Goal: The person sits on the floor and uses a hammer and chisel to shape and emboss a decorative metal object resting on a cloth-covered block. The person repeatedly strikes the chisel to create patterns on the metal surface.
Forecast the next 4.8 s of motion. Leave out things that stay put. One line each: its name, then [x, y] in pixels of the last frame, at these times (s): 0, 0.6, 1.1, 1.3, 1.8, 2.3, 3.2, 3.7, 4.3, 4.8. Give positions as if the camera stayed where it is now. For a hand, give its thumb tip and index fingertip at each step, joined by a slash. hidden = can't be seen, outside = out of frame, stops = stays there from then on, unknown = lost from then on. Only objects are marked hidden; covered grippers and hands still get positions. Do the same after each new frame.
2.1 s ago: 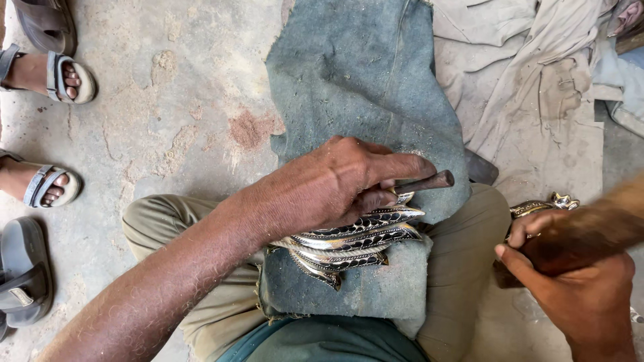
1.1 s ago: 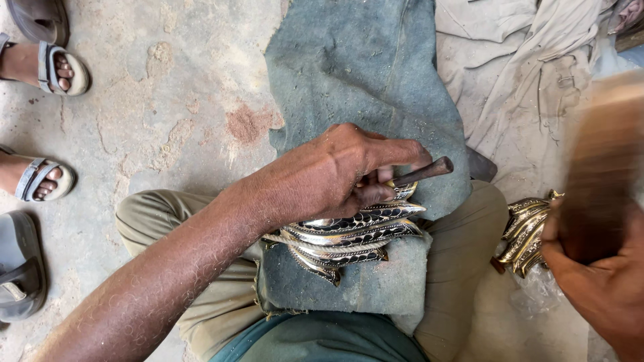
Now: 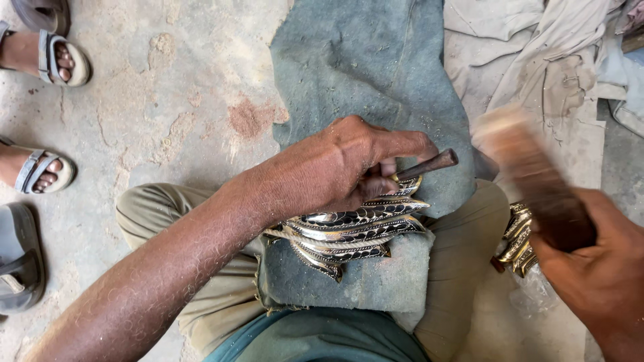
dark metal chisel: [423, 167] [422, 167] [425, 165] [418, 165] [402, 141] [440, 166] [450, 201] [435, 108] [407, 146] [415, 166]
wooden mallet stick: [538, 181] [599, 208] [604, 203] [596, 202] [600, 211] [576, 199] [553, 249] [561, 261] [586, 208] [523, 194]
left hand: [390, 191]/[437, 153] [384, 191]/[435, 151] [392, 183]/[434, 154] [381, 182]/[427, 151] [377, 166]/[404, 136] [401, 177]/[444, 155] [415, 200]/[463, 190] [405, 135]/[440, 99] [386, 174]/[403, 140] [392, 181]/[430, 149]
right hand: [530, 232]/[548, 203] [539, 219]/[559, 195] [545, 214]/[567, 187] [535, 211]/[553, 192] [533, 228]/[555, 210] [503, 244]/[524, 215] [498, 278]/[518, 266] [510, 249]/[535, 243] [506, 253]/[542, 220] [545, 250]/[556, 212]

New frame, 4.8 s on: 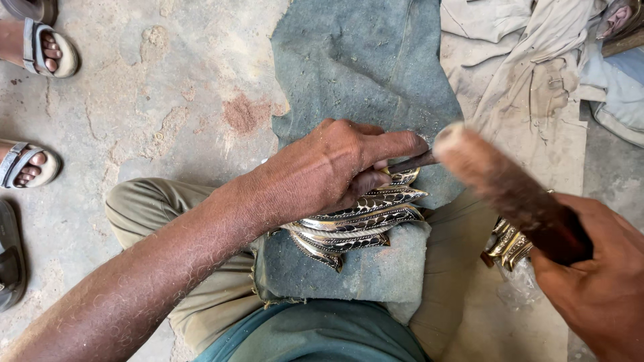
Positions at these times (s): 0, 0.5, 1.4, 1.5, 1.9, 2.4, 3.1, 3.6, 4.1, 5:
wooden mallet stick: [515, 193] [589, 176] [509, 187] [582, 167] [559, 162] [583, 147] [491, 180] [554, 151] [498, 173] [584, 136]
left hand: [389, 178]/[427, 147] [390, 178]/[427, 146] [380, 178]/[425, 146] [377, 179]/[419, 140] [381, 174]/[421, 135] [380, 175]/[416, 131] [383, 170]/[418, 143] stops
right hand: [536, 248]/[547, 211] [525, 228]/[551, 194] [522, 232]/[534, 201] [524, 218]/[545, 188] [520, 215]/[539, 194] [519, 213]/[541, 181] [507, 223]/[523, 187] [503, 214]/[525, 186] [513, 219]/[530, 184] [508, 199]/[536, 168]

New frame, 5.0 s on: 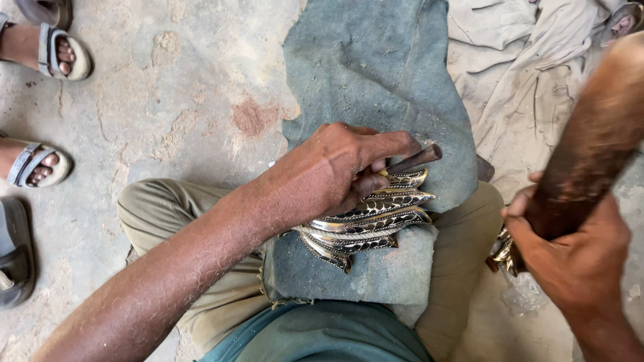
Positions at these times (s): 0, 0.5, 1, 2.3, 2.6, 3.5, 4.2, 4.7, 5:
wooden mallet stick: [589, 146] [495, 172] [493, 164] [536, 169] [539, 169] [538, 167] [550, 153] [533, 163] [550, 155]
left hand: [392, 184]/[424, 147] [383, 181]/[418, 146] [382, 177]/[413, 145] [380, 175]/[414, 145] [377, 176]/[412, 144] [378, 179]/[411, 145] [376, 177]/[409, 146] [381, 185]/[408, 148] [374, 179]/[405, 148]
right hand: [514, 206]/[542, 176] [519, 220]/[524, 185] [514, 222]/[522, 186] [525, 222]/[547, 189] [529, 217]/[551, 186] [530, 217]/[553, 195] [520, 212]/[541, 189] [513, 218]/[525, 196] [524, 210]/[546, 197]

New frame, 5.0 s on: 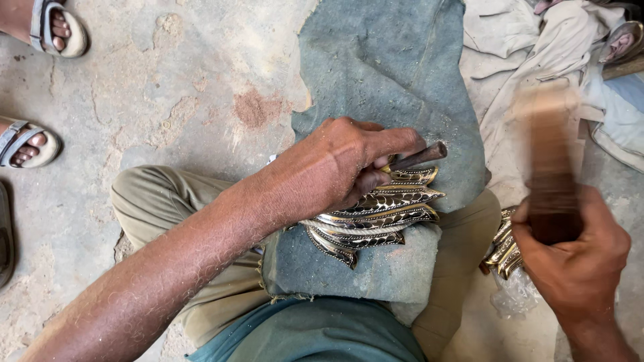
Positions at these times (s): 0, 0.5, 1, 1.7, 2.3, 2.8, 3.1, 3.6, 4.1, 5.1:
dark metal chisel: [416, 159] [417, 159] [416, 156] [410, 153] [414, 155] [408, 158] [404, 161] [407, 143] [410, 150] [376, 112]
wooden mallet stick: [550, 163] [592, 192] [506, 181] [557, 160] [592, 169] [577, 164] [509, 179] [556, 156] [612, 172] [555, 224]
left hand: [385, 178]/[419, 149] [385, 182]/[422, 146] [387, 177]/[418, 147] [381, 174]/[414, 139] [380, 175]/[419, 140] [376, 179]/[414, 145] [375, 174]/[415, 145] [380, 167]/[408, 128] [381, 174]/[413, 140] [373, 148]/[381, 118]
right hand: [522, 215]/[545, 203] [524, 217]/[549, 191] [521, 224]/[531, 193] [518, 211]/[538, 179] [528, 222]/[547, 193] [522, 210]/[542, 190] [522, 227]/[539, 193] [522, 228]/[535, 205] [551, 206]/[578, 165] [529, 219]/[547, 200]

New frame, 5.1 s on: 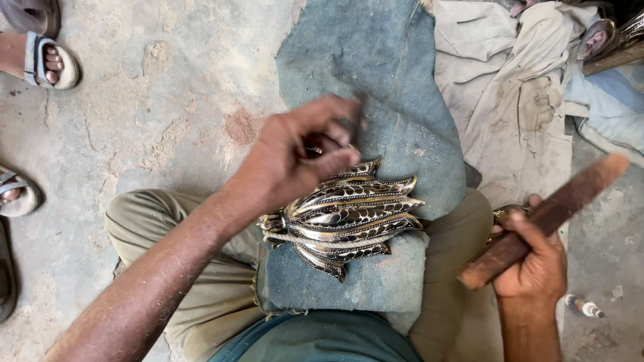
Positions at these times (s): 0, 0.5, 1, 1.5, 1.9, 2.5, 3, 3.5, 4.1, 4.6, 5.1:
dark metal chisel: [355, 123] [402, 155] [409, 166] [418, 163] [405, 157] [399, 159] [397, 159] [394, 152] [395, 154] [420, 154] [425, 169]
wooden mallet stick: [543, 221] [582, 218] [606, 180] [552, 186] [598, 243] [581, 154] [508, 182] [590, 200] [505, 182] [604, 225] [592, 244]
left hand: [355, 158]/[360, 128] [385, 188]/[406, 152] [376, 190]/[414, 154] [386, 188]/[422, 152] [383, 184]/[407, 148] [374, 185]/[403, 149] [373, 182]/[403, 148] [373, 183]/[401, 140] [378, 183]/[402, 140] [398, 181]/[422, 148] [403, 192]/[417, 169]
right hand: [517, 218]/[534, 198] [505, 246]/[553, 185] [547, 269]/[546, 247] [529, 248]/[552, 194] [550, 238]/[587, 206] [527, 233]/[551, 210] [522, 240]/[518, 186] [535, 211]/[576, 161] [522, 234]/[528, 189] [561, 229]/[582, 203] [519, 287]/[540, 258]

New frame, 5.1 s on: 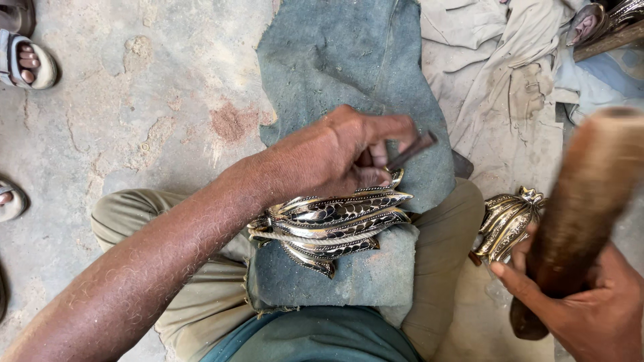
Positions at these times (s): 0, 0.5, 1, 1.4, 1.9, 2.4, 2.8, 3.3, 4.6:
dark metal chisel: [410, 153] [417, 166] [418, 173] [421, 174] [424, 174] [425, 148] [230, 171] [211, 197] [233, 197]
wooden mallet stick: [574, 221] [525, 208] [518, 224] [508, 224] [574, 232] [501, 228] [447, 258] [455, 256] [456, 250]
left hand: [389, 177]/[402, 153] [396, 187]/[425, 157] [396, 195]/[446, 158] [393, 194]/[444, 166] [387, 193]/[441, 163] [393, 173]/[421, 140] [253, 196]/[243, 167] [235, 219]/[225, 205] [253, 224]/[244, 205]
right hand: [506, 267]/[525, 238] [507, 274]/[521, 246] [499, 282]/[517, 253] [490, 274]/[511, 252] [503, 263]/[525, 242] [458, 247]/[470, 232] [433, 235]/[435, 222] [438, 230]/[441, 219] [438, 235]/[442, 227]

